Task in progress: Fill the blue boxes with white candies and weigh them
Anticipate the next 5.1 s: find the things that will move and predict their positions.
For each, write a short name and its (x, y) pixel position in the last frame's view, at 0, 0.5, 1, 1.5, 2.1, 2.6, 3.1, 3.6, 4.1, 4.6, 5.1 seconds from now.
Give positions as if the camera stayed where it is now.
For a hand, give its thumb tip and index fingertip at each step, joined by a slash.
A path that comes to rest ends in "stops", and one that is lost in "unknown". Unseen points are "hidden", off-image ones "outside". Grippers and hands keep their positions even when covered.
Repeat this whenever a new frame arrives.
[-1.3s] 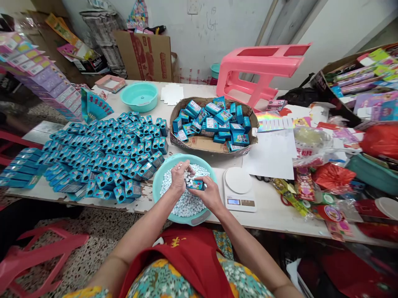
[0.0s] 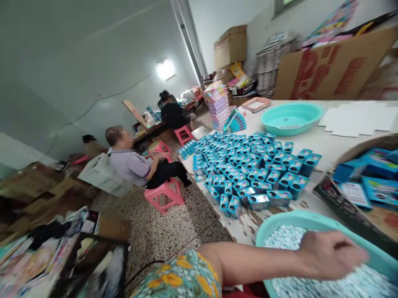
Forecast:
handful of white candies: hidden hidden (382, 278) (383, 276) (392, 278) hidden hidden hidden hidden hidden hidden

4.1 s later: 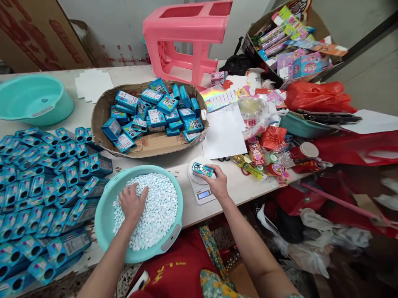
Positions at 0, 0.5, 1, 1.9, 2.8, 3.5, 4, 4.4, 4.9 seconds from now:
blue candy box: (203, 171) (205, 169) (205, 169) (200, 171) (186, 178) (206, 168) (206, 168) (205, 169) (165, 186)
left hand: (146, 189)/(137, 185) (146, 189)/(142, 188) (130, 187)/(130, 188) (148, 182)/(154, 179) (144, 187)/(148, 187) (143, 182)/(147, 184) (144, 184)/(147, 184) (151, 187)/(150, 184) (146, 180)/(155, 182)
right hand: (201, 174)/(206, 167) (222, 178)/(227, 170) (229, 189)/(231, 185) (196, 176)/(201, 168) (183, 184)/(187, 173) (231, 172)/(230, 168) (223, 172)/(222, 167) (204, 171)/(209, 165) (163, 194)/(165, 182)

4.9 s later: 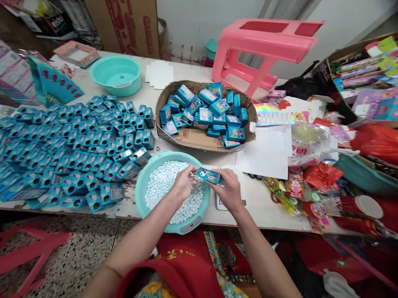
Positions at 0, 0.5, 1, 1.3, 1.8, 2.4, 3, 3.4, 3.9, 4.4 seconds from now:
blue candy box: (208, 175) (153, 178) (127, 185) (124, 184) stops
blue candy box: hidden hidden hidden hidden (224, 119) (196, 188) (178, 192) (180, 189) (178, 186) (192, 190)
left hand: (192, 164)/(198, 169) (154, 185)/(152, 173) (125, 188)/(122, 182) (127, 186)/(123, 179) (193, 190)/(188, 182) unknown
right hand: (206, 181)/(211, 172) (188, 170)/(198, 153) (220, 115)/(228, 112) (206, 110)/(215, 104) (222, 119)/(224, 115) (191, 189)/(194, 181) (174, 198)/(176, 186) (176, 194)/(178, 185) (176, 192)/(178, 182) (187, 195)/(191, 184)

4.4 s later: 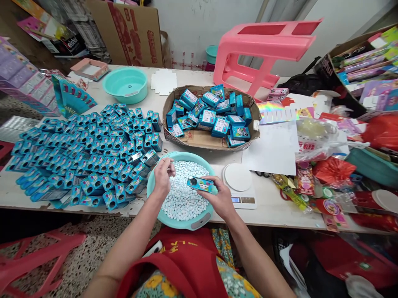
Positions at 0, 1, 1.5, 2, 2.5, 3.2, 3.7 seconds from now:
blue candy box: (201, 185) (195, 188) (195, 188) (191, 186) (191, 184) (192, 183) (202, 183)
left hand: (173, 161)/(176, 163) (179, 168)/(183, 171) (179, 166)/(180, 174) (181, 163)/(183, 171) (182, 162)/(183, 167) (188, 164)/(189, 169) (178, 164)/(180, 167)
right hand: (197, 189)/(201, 179) (194, 193)/(197, 185) (191, 194)/(195, 185) (190, 193)/(192, 184) (189, 190)/(192, 181) (190, 188)/(193, 179) (204, 191)/(209, 178)

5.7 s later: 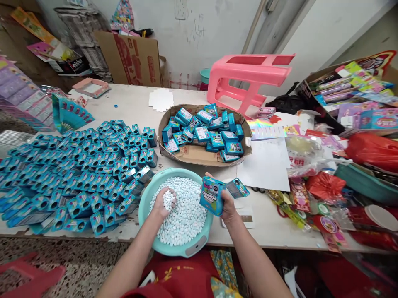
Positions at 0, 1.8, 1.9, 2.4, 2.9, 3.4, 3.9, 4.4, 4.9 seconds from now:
blue candy box: (212, 195) hidden (178, 209) (184, 203) (186, 206) (208, 207) (195, 209) (184, 212) (185, 210)
left hand: (170, 189)/(171, 192) (164, 189)/(165, 193) (165, 187)/(166, 192) (173, 182)/(174, 189) (179, 186)/(179, 191) (195, 207)/(192, 201) (175, 190)/(176, 194) (174, 187)/(173, 191) (178, 190)/(177, 193)

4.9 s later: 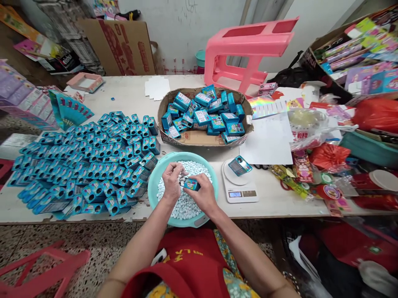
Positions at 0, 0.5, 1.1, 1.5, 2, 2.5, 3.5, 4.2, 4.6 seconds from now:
blue candy box: (190, 184) (192, 185) (196, 190) (201, 182) (206, 182) (226, 181) (289, 187) stops
left hand: (181, 164)/(180, 168) (183, 161)/(182, 167) (177, 169)/(177, 174) (187, 174)/(186, 179) (202, 179)/(199, 183) (185, 168)/(186, 171) (246, 160)/(246, 158) (243, 159)/(248, 155) (250, 154)/(245, 151)
right hand: (186, 187)/(188, 177) (187, 190)/(189, 180) (193, 194)/(197, 183) (198, 189)/(200, 179) (201, 187)/(202, 177) (223, 187)/(224, 176) (289, 186)/(289, 181) stops

